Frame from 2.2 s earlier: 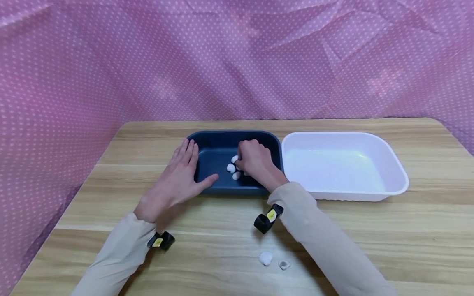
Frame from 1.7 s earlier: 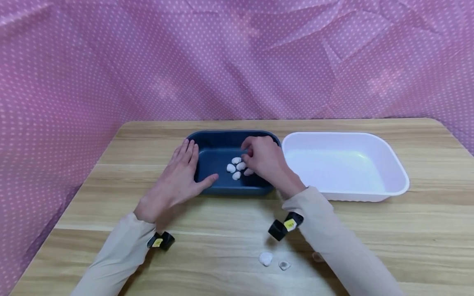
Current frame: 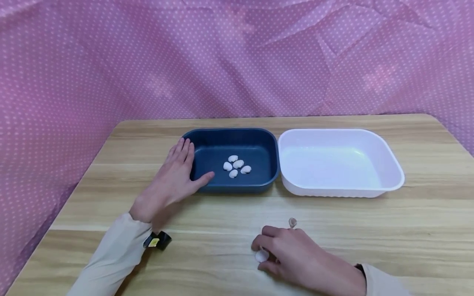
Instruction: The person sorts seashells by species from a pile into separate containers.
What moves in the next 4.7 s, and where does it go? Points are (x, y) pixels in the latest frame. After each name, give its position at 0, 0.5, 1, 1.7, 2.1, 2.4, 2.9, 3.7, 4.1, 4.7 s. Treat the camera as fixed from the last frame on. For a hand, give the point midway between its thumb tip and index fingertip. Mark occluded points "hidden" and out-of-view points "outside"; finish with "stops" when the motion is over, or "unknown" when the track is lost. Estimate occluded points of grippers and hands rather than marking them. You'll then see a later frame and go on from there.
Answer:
white seashell: (261, 256) (264, 245) (264, 244) (265, 225) (262, 197) (256, 169) (253, 165) (250, 162) stops
right hand: (251, 259) (257, 246) (261, 243) (263, 226) (262, 196) (256, 169) (253, 165) (250, 162) (248, 160) (246, 158)

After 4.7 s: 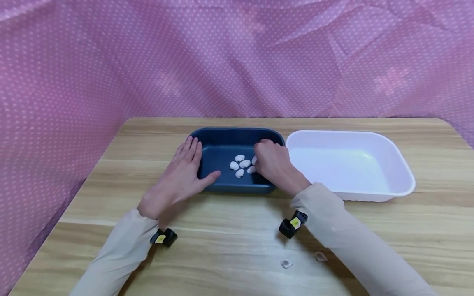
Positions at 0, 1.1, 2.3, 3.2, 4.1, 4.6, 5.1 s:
small brown seashell: (299, 224) (299, 224) (294, 225) (313, 204) (337, 177) (344, 167) (335, 163)
right hand: (253, 158) (296, 218) (291, 225) (311, 205) (336, 181) (342, 170) (333, 164)

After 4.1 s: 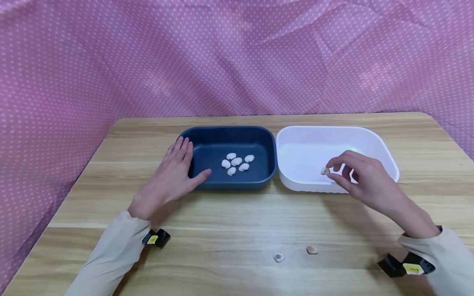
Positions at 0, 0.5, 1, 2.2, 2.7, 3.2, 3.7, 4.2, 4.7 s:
small brown seashell: (325, 171) (331, 161) (323, 158) (324, 165) stops
small tan seashell: (311, 249) (311, 249) (311, 249) (311, 249) (311, 249) (310, 249) (313, 238) (313, 237) (312, 233)
right hand: (324, 175) (330, 164) (322, 159) (323, 165) (330, 180) (304, 245) (306, 238) (308, 235) (308, 232)

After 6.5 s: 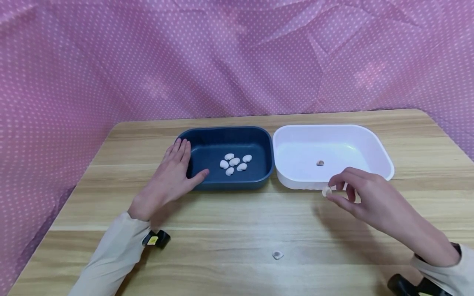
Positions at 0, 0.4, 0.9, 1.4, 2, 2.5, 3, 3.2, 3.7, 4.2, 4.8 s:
small tan seashell: (326, 192) (327, 186) (327, 183) (328, 178) (327, 169) (326, 164) stops
right hand: (323, 193) (326, 189) (325, 185) (326, 180) (324, 170) (324, 166) stops

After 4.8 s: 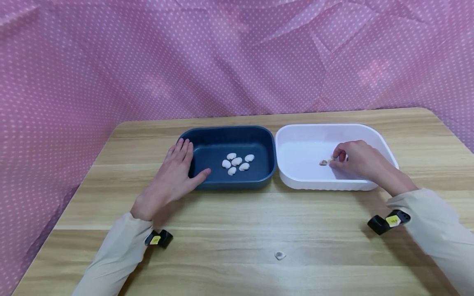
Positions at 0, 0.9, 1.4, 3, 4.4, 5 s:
small gray and white seashell: (280, 255) (280, 255) (280, 255) (280, 254) (285, 238) (299, 212)
right hand: (329, 162) (324, 161) (319, 171) (273, 253) (281, 239) (297, 211)

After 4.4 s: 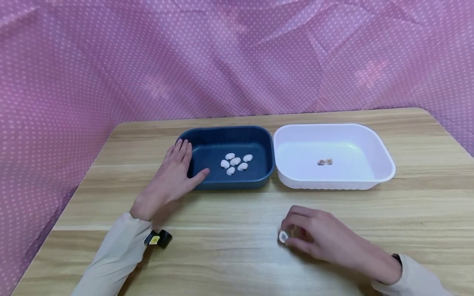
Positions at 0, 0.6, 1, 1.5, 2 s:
small gray and white seashell: (283, 237) (297, 210) (303, 185) (312, 162) hidden
right hand: (279, 238) (295, 210) (302, 186) (308, 164) unknown

